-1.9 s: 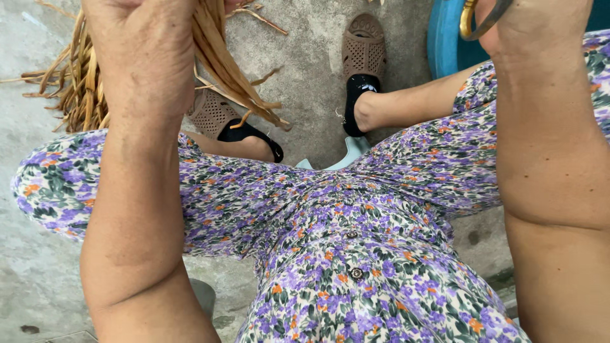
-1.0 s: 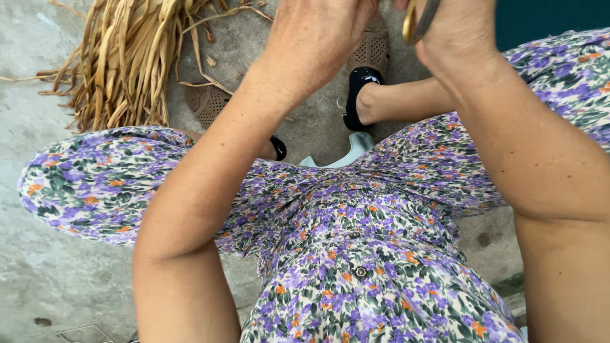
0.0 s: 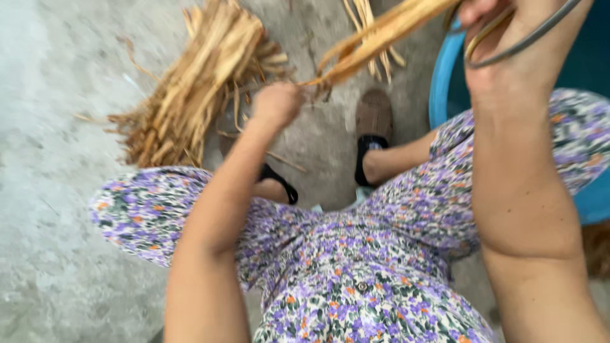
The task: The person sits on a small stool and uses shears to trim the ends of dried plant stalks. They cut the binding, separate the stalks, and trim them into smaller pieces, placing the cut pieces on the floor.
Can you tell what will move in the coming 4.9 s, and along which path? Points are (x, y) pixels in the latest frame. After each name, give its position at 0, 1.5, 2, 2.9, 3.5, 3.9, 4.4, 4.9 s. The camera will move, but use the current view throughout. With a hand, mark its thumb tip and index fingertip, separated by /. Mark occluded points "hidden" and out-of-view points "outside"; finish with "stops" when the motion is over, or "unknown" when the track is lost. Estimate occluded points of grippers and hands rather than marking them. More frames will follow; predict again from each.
large metal shears: (510, 33) outside outside outside outside outside outside outside
bunch of dried stalks: (391, 29) (247, 46) (217, 47) (226, 50) (215, 49) (223, 55) (225, 56) (202, 48)
left hand: (293, 101)/(286, 103) (252, 18)/(280, 25) (223, 6)/(234, 2) (251, 26)/(255, 11) (245, 24)/(246, 9) (239, 24)/(248, 11) (249, 26)/(249, 10) (212, 7)/(205, 4)
right hand: outside outside outside outside outside (246, 18)/outside outside (237, 57)/outside

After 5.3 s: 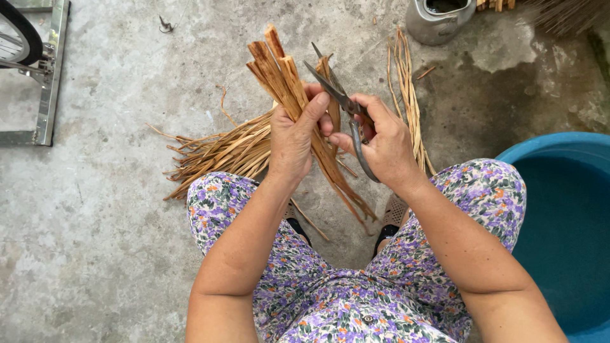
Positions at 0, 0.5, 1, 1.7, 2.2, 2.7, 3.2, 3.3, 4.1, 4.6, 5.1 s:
large metal shears: (350, 107) (349, 109) (348, 110) (400, 95) (415, 79) (416, 85) (418, 88) (419, 89) (350, 112) (349, 113) (382, 94)
bunch of dried stalks: (307, 124) (309, 125) (310, 127) (322, 123) (341, 135) (337, 140) (337, 139) (337, 140) (314, 127) (310, 122) (324, 128)
left hand: (322, 99)/(321, 93) (325, 101)/(325, 97) (326, 100)/(326, 98) (343, 111)/(347, 107) (352, 127)/(360, 121) (358, 128)/(360, 123) (362, 128)/(361, 122) (362, 129)/(361, 122) (324, 98)/(324, 93) (322, 96)/(324, 93) (341, 109)/(346, 102)
right hand: (330, 142)/(353, 100) (326, 145)/(352, 104) (329, 141)/(343, 111) (360, 111)/(383, 86) (373, 109)/(390, 80) (380, 108)/(387, 79) (374, 107)/(396, 78) (374, 106)/(394, 78) (328, 146)/(344, 102) (329, 144)/(338, 112) (349, 121)/(364, 95)

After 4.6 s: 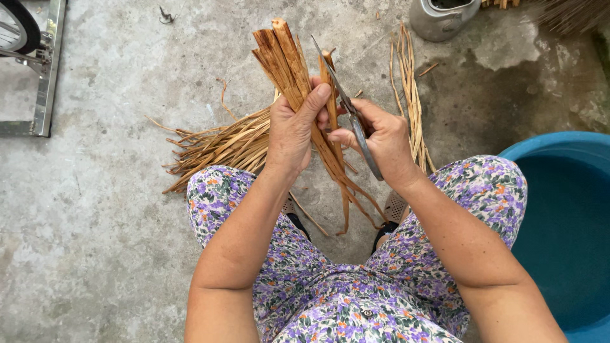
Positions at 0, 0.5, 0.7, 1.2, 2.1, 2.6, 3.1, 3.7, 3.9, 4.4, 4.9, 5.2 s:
large metal shears: (350, 108) (383, 89) (390, 84) (421, 76) (434, 67) (421, 78) (356, 99) (352, 107) (364, 97) (372, 87) (400, 83) (425, 71)
bunch of dried stalks: (311, 116) (324, 122) (332, 123) (341, 123) (337, 131) (335, 131) (313, 124) (313, 124) (316, 122) (326, 124) (347, 130) (337, 134)
left hand: (323, 90)/(325, 86) (342, 103)/(347, 96) (345, 105)/(353, 98) (360, 117)/(365, 103) (358, 121)/(361, 111) (359, 120)/(357, 108) (328, 94)/(327, 88) (328, 94)/(327, 91) (331, 95)/(330, 91) (338, 98)/(346, 90) (371, 125)/(358, 98) (365, 122)/(357, 111)
right hand: (329, 138)/(338, 106) (349, 115)/(365, 89) (354, 110)/(371, 85) (374, 96)/(403, 69) (393, 93)/(402, 61) (373, 100)/(392, 64) (335, 141)/(353, 88) (333, 137)/(347, 102) (341, 124)/(353, 101) (350, 107)/(366, 81) (364, 103)/(382, 76) (384, 97)/(392, 67)

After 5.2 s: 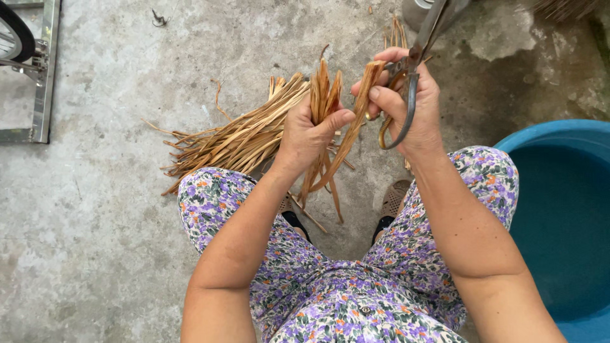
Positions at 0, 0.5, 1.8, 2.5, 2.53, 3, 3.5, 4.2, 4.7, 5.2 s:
large metal shears: (412, 62) (400, 73) (348, 97) (341, 104) (342, 103) (341, 111) (325, 105) (387, 75) (395, 75) (354, 86)
bunch of dried stalks: (326, 129) (325, 133) (302, 120) (300, 121) (300, 121) (303, 123) (301, 113) (321, 124) (323, 127) (306, 121)
left hand: (354, 116)/(346, 106) (351, 112)/(346, 103) (315, 89)/(313, 81) (311, 87)/(311, 80) (311, 87)/(311, 80) (306, 78)/(307, 74) (304, 77)/(308, 69) (347, 110)/(343, 98) (347, 115)/(348, 107) (313, 89)/(313, 83)
right hand: (371, 89)/(378, 59) (355, 96)/(375, 58) (326, 142)/(338, 88) (323, 135)/(332, 116) (324, 134)/(332, 116) (317, 135)/(331, 113) (316, 129)/(326, 107) (351, 97)/(373, 77) (350, 102)/(374, 79) (330, 122)/(350, 71)

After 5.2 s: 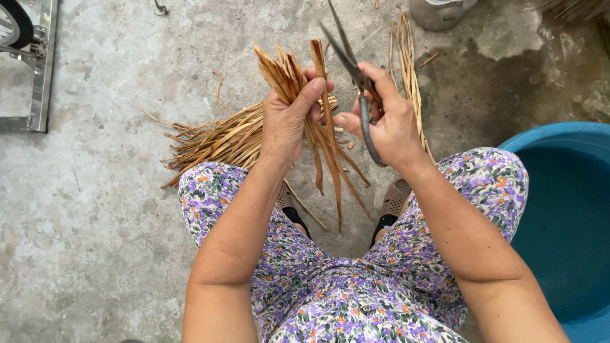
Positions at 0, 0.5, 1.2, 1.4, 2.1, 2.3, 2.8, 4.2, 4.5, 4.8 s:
large metal shears: (360, 81) (345, 93) (355, 87) (351, 101) (429, 94) (411, 113) (339, 178) (384, 98) (385, 88) (393, 86)
bunch of dried stalks: (310, 116) (309, 117) (295, 89) (336, 141) (402, 118) (384, 125) (287, 104) stops
left hand: (319, 83)/(318, 77) (321, 85)/(321, 77) (309, 82)/(309, 71) (369, 134)/(357, 120) (391, 197)/(411, 152) (363, 122)/(361, 109) (274, 54)/(281, 39) (287, 83)/(320, 86) (295, 87)/(324, 94) (292, 87)/(319, 93)
right hand: (335, 118)/(357, 66) (322, 127)/(343, 81) (342, 101)/(342, 105) (359, 97)/(336, 118) (405, 126)/(406, 106) (383, 144)/(390, 123) (330, 193)/(328, 171) (373, 118)/(371, 100) (371, 117)/(373, 99) (377, 110)/(380, 96)

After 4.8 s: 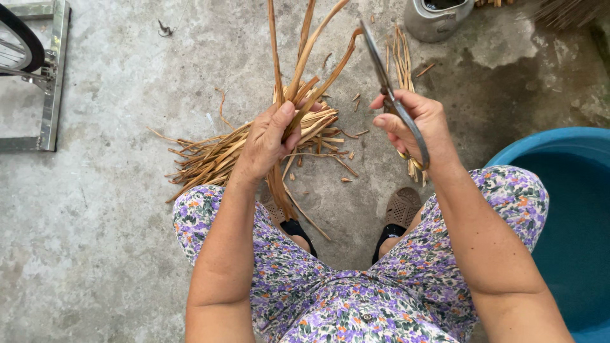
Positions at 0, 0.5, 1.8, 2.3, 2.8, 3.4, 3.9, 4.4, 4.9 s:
large metal shears: (390, 97) (399, 86) (314, 151) (364, 97) (422, 121) (432, 80) (411, 106) (403, 95) (372, 71)
bunch of dried stalks: (284, 119) (289, 121) (269, 122) (358, 83) (405, 110) (395, 105) stops
bunch of dried stalks: hidden hidden hidden hidden hidden hidden (265, 135) (260, 122) (227, 81)
left hand: (288, 102)/(316, 107) (301, 120)/(322, 126) (216, 74)/(258, 69) (239, 95)/(221, 69) (228, 117)/(228, 104) (246, 101)/(244, 92) (282, 145)/(266, 124) (262, 131)/(256, 122) (242, 94)/(248, 86)
right hand: (375, 121)/(377, 108) (382, 108)/(385, 97) (310, 184)/(314, 145) (344, 105)/(357, 88) (408, 130)/(425, 127) (417, 84)/(424, 85) (403, 123)/(404, 106) (394, 110)/(394, 97) (359, 94)/(362, 72)

